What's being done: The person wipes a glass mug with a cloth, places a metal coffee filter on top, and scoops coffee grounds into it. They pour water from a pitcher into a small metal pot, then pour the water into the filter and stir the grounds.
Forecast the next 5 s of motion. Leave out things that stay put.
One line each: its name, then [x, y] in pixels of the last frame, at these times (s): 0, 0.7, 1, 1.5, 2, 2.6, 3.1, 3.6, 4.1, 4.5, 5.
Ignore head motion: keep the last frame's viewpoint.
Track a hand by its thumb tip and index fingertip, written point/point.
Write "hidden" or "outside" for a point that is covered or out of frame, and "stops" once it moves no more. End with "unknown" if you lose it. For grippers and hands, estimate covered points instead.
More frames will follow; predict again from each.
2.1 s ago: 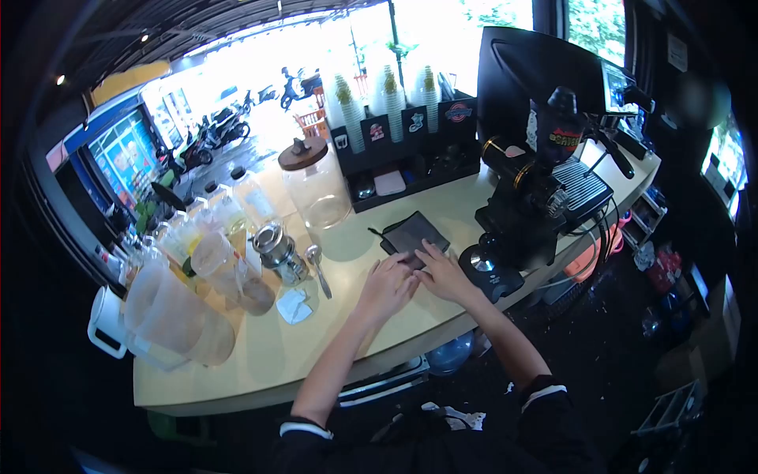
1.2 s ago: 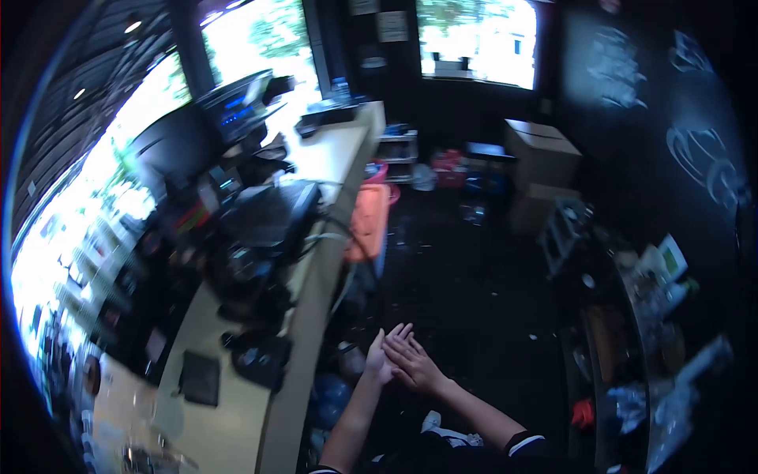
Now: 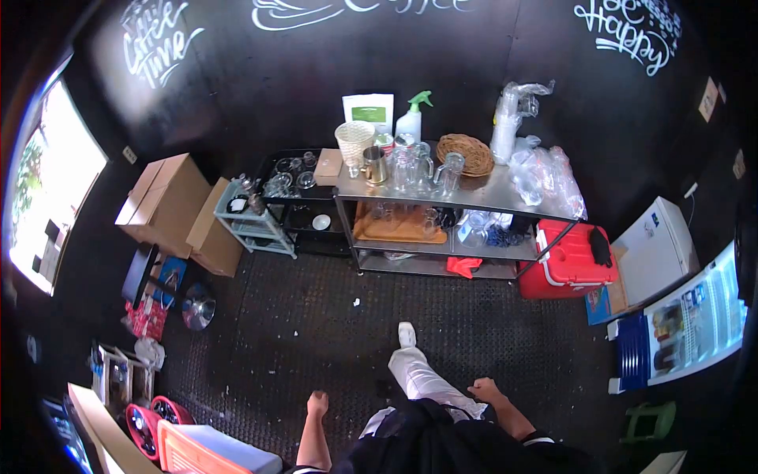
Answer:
clear glass mug with handle: [402, 169] [402, 169] [397, 166] [405, 154] [404, 181] [487, 196] [605, 382] [615, 469] outside hidden hidden
left hand: [324, 389]/[324, 391] [387, 183]/[386, 171] [387, 177]/[385, 169] [371, 171]/[370, 166] [393, 165]/[390, 148] [491, 198]/[504, 174] [597, 399]/[632, 377] outside unknown
right hand: [467, 386]/[472, 387] [404, 160]/[406, 143] [392, 162]/[396, 144] [400, 141]/[409, 128] [425, 160]/[410, 160] [515, 200]/[510, 197] [621, 402]/[608, 406] outside unknown

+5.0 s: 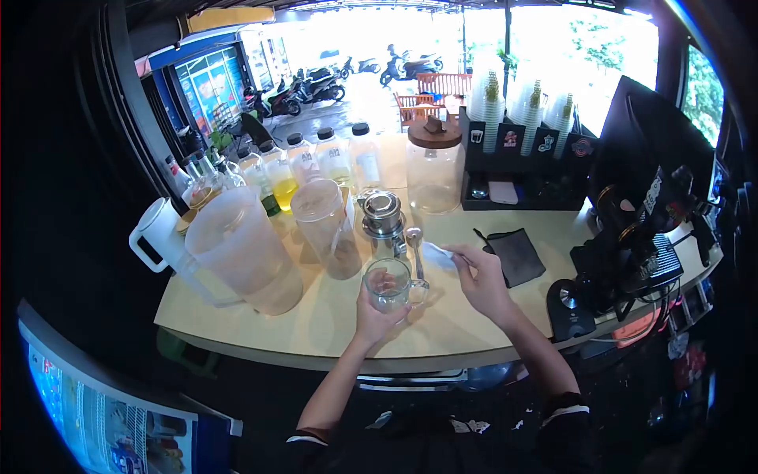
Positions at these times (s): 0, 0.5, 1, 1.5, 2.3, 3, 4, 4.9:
clear glass mug with handle: [388, 286] [397, 281] [406, 306] [412, 324] [403, 325] [397, 331] [389, 321] [399, 330]
white wiping cloth: [438, 254] [383, 290] [411, 268] [409, 277] [432, 268] [405, 289] [442, 257] [416, 296]
left hand: [410, 303]/[386, 268] [416, 299]/[397, 274] [428, 312]/[414, 280] [427, 326]/[421, 289] [400, 339]/[415, 309] [375, 321]/[412, 307] [366, 301]/[412, 304] [377, 299]/[415, 302]
right hand: [444, 268]/[435, 256] [393, 296]/[384, 284] [413, 298]/[396, 280] [420, 293]/[410, 280] [438, 256]/[427, 259] [421, 311]/[404, 305] [459, 232]/[440, 238] [425, 299]/[412, 279]

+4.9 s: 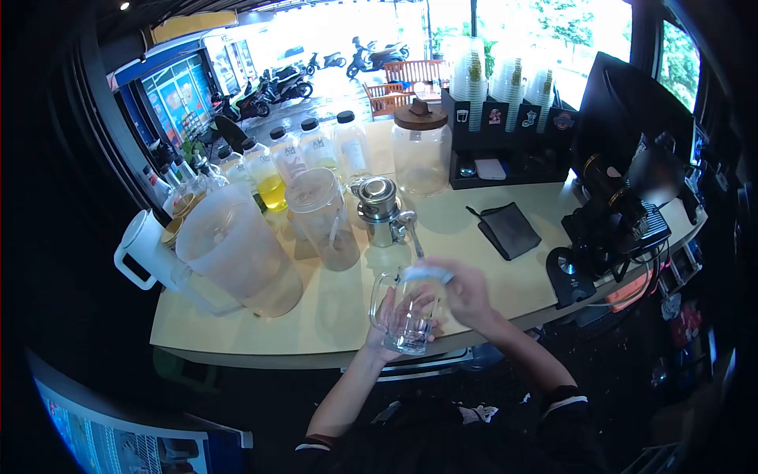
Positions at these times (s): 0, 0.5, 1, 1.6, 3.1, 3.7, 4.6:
clear glass mug with handle: [412, 313] [419, 298] [399, 263] [415, 295] [389, 282] [420, 262] [441, 264]
white wiping cloth: [428, 275] [435, 252] [399, 289] [422, 251] [464, 300] [488, 230] hidden
left hand: [386, 284]/[424, 283] [383, 283]/[424, 279] [368, 275]/[402, 267] [406, 282]/[423, 284] [380, 275]/[386, 266] [449, 266]/[402, 253] [440, 282]/[408, 238]
right hand: [438, 277]/[424, 258] [440, 234]/[429, 232] [413, 302]/[389, 291] [428, 249]/[420, 236] [468, 284]/[458, 278] [488, 234]/[492, 216] [432, 203]/[436, 174]

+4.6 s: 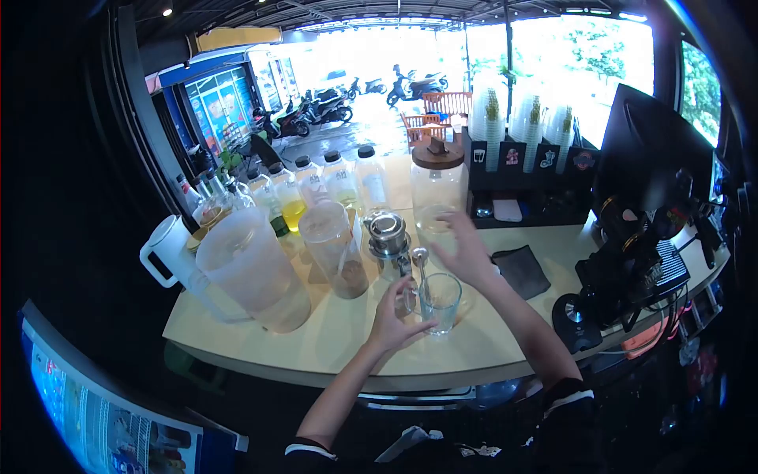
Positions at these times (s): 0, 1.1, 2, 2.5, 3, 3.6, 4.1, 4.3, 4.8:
clear glass mug with handle: [438, 303] [437, 305] [434, 319] [435, 320] [434, 322] [439, 318] [440, 307] stops
metal coffee filter: [387, 237] [419, 249] [436, 285] [444, 261] stops
round metal filter lid: [387, 225] [421, 229] [441, 264] [479, 254] [473, 306] [477, 284] stops
clear plastic jar of coffee grounds: [335, 249] [335, 249] [335, 249] [335, 249] [335, 249] [335, 249] [335, 249] [332, 249] [339, 278]
translucent plastic jar lid: [323, 220] [323, 220] [323, 220] [323, 220] [323, 220] [323, 220] [323, 220] [323, 220] [330, 253]
left hand: [435, 320]/[409, 275] [410, 300]/[407, 296] [410, 299]/[406, 296] [410, 299]/[406, 296] [409, 299]/[405, 297] [445, 320]/[415, 283] [418, 302]/[379, 261] [355, 256]/[296, 248] [372, 283]/[326, 263]
right hand: [434, 244]/[440, 216] [427, 252]/[414, 213] [447, 294]/[430, 247] [495, 227]/[473, 242] [468, 284]/[464, 286] [472, 298]/[479, 263] [473, 272]/[477, 246] [436, 216]/[439, 201] [319, 286]/[344, 235]

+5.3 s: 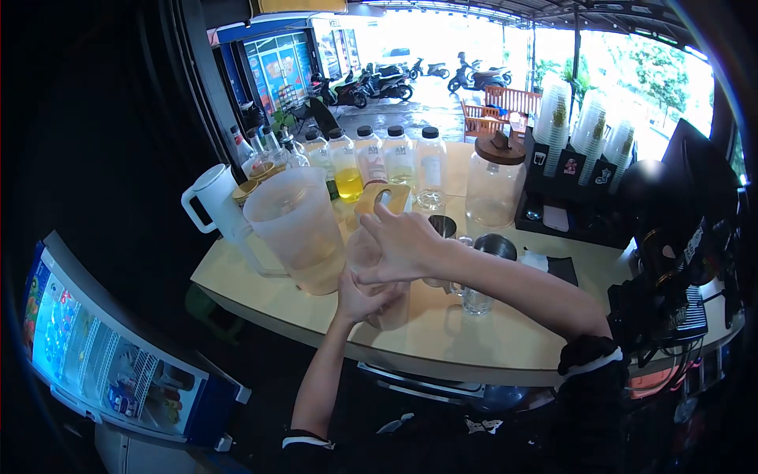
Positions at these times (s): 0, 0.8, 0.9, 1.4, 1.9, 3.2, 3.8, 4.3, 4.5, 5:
clear plastic jar of coffee grounds: [380, 284] [371, 298] [371, 299] [366, 284] [328, 277] [394, 279] [388, 277] [391, 279] stops
translucent plastic jar lid: [371, 249] [357, 255] [360, 258] [365, 230] [382, 245] hidden hidden hidden hidden hidden
white plastic scoop: hidden hidden hidden hidden hidden hidden [376, 281] [379, 290] [381, 293] [392, 295]
left hand: [399, 286]/[374, 246] [378, 307]/[372, 270] [379, 306]/[369, 262] [363, 303]/[366, 238] [343, 306]/[312, 249] [414, 302]/[375, 259] [408, 292]/[366, 254] [408, 293]/[367, 257] unknown
right hand: [362, 272]/[375, 215] [336, 284]/[358, 235] [345, 284]/[351, 235] [378, 277]/[330, 235] [366, 248]/[399, 219] [383, 279]/[379, 268] [391, 297]/[389, 293] [407, 299]/[405, 295] [412, 297]/[407, 294] [427, 300]/[425, 295]

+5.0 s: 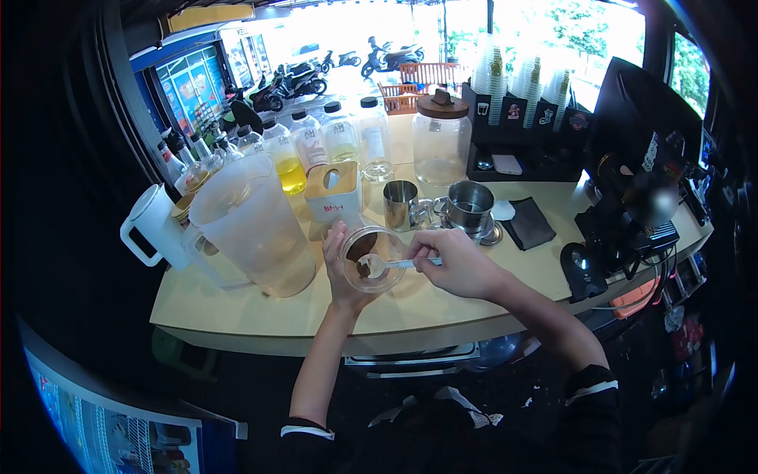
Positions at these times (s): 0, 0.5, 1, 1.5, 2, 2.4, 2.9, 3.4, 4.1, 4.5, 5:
clear plastic jar of coffee grounds: [370, 257] [375, 233] [381, 225] [380, 215] hidden hidden hidden [377, 221] [356, 217] stops
white plastic scoop: [380, 264] [409, 231] [486, 174] [488, 186] [489, 183] [489, 182] [496, 186] [433, 155] hidden hidden hidden
left hand: [392, 264]/[343, 232] [397, 255]/[345, 211] [403, 243]/[352, 201] [405, 247]/[359, 210] unknown
right hand: [420, 259]/[416, 255] [463, 226]/[455, 225] [529, 176]/[520, 175] [530, 192]/[522, 190] [532, 190]/[524, 186] [534, 192]/[526, 187] [542, 196]/[533, 192] [485, 153]/[474, 150] [421, 134]/[419, 134] [433, 189]/[431, 202] [425, 189]/[425, 198]

